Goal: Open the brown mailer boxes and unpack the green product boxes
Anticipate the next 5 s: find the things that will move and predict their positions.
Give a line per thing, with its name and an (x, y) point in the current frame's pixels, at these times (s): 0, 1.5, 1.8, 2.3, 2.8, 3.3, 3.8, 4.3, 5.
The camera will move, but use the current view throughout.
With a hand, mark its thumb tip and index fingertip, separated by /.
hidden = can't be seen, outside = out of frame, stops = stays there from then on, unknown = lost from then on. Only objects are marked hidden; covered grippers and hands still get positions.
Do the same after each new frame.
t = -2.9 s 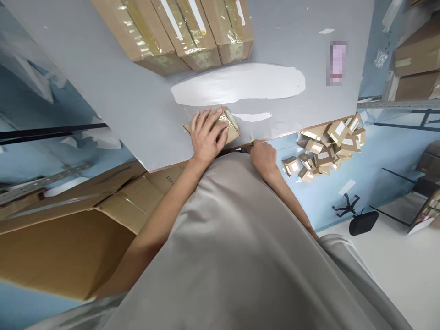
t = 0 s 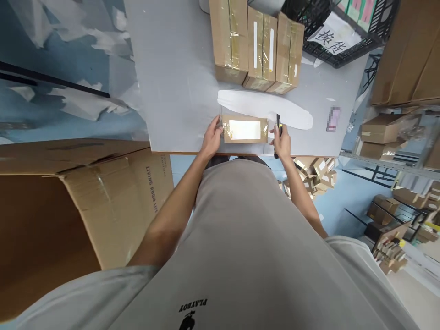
small brown taped mailer box: hidden (243, 130) (242, 129) (245, 131) (251, 134) (237, 131) (249, 130) stops
black and yellow utility knife: (278, 133) (253, 126) (264, 127) (289, 134) (279, 140) (265, 137) (272, 126) (247, 144) (240, 144)
right hand: (273, 127)/(270, 129) (222, 125)/(226, 128) (242, 133)/(247, 133) (281, 134)/(277, 136) (270, 134)/(275, 139) (256, 128)/(259, 134) (261, 126)/(263, 125) (245, 148)/(243, 138) (238, 145)/(237, 140)

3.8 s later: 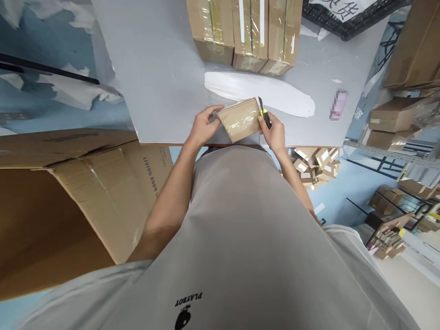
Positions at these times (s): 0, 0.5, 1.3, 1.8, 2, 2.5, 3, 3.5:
black and yellow utility knife: (265, 115) (239, 136) (232, 134) (228, 132) (237, 132) (260, 130) stops
left hand: (226, 116)/(226, 106) (225, 113)/(222, 111) (223, 114)/(223, 112) (223, 112)/(221, 113) (222, 115)/(222, 114) (229, 113)/(226, 108) (255, 128)/(256, 116) (253, 125)/(256, 115)
right hand: (251, 115)/(256, 113) (234, 140)/(232, 128) (226, 136)/(227, 131) (228, 142)/(229, 138) unknown

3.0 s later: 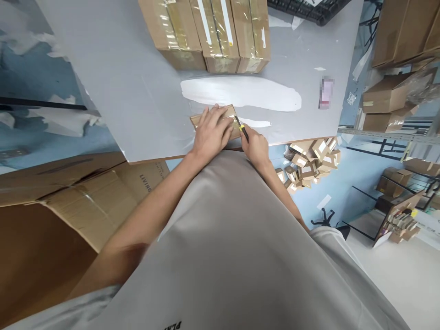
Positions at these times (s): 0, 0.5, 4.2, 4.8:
small brown taped mailer box: (217, 125) (218, 124) (220, 121) (226, 123)
black and yellow utility knife: (243, 131) (245, 130) (265, 110) (265, 110)
left hand: (238, 130)/(238, 117) (236, 127)/(238, 116) (193, 121)/(191, 114) (213, 140)/(211, 129)

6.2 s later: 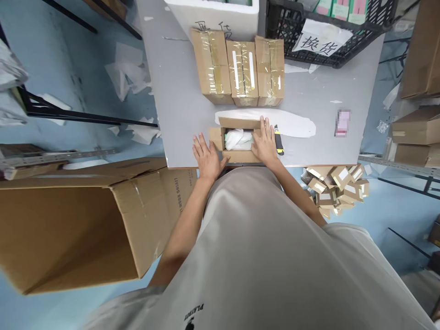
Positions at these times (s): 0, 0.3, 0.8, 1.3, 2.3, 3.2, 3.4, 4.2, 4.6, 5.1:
white packing wrap: (238, 139) (238, 139) (238, 139) (249, 139) (178, 138) (206, 146) stops
green and pink product box: (239, 134) (239, 134) (239, 134) (239, 134) (239, 134) (247, 140) (247, 135) (244, 134) (244, 126) (241, 128)
left hand: (231, 157)/(216, 139) (229, 155)/(223, 136) (234, 149)/(228, 131) (249, 141)/(254, 138) (188, 136)/(196, 131) (234, 143)/(241, 142) (235, 140)/(241, 136) (229, 143)/(236, 130) (230, 138)/(236, 114) (196, 76)/(213, 88)
right hand: (252, 143)/(250, 136) (269, 148)/(269, 136) (263, 147)/(264, 139) (262, 147)/(262, 139) (193, 149)/(183, 141) (260, 144)/(256, 145) (258, 140)/(256, 140) (261, 139)/(255, 132) (262, 136)/(259, 125) (258, 141)/(257, 137)

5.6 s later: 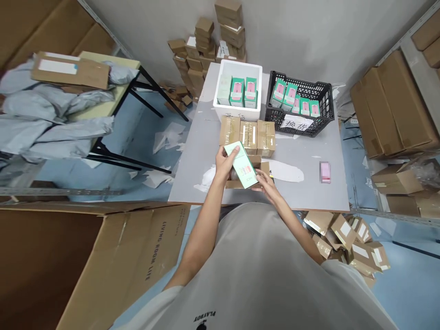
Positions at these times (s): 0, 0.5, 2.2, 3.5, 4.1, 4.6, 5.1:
green and pink product box: (241, 164) (245, 166) (266, 169) (325, 165) (308, 160) (262, 156) (238, 157)
left hand: (240, 145)/(232, 148) (225, 153)/(232, 160) (261, 188)/(254, 183) (322, 176)/(310, 175) (309, 175)/(296, 173) (254, 173)/(250, 172) (241, 177)/(232, 170)
right hand: (253, 175)/(253, 171) (260, 168)/(262, 162) (267, 170)/(276, 162) (322, 167)/(322, 164) (308, 162)/(308, 156) (264, 161)/(268, 153) (240, 164)/(251, 156)

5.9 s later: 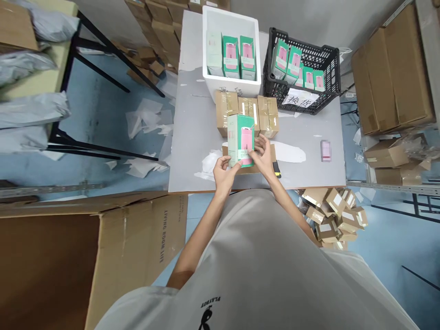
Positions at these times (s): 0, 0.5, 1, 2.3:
left hand: (242, 161)/(230, 159) (242, 163)/(241, 161) (249, 164)/(237, 153) (247, 169)/(232, 160)

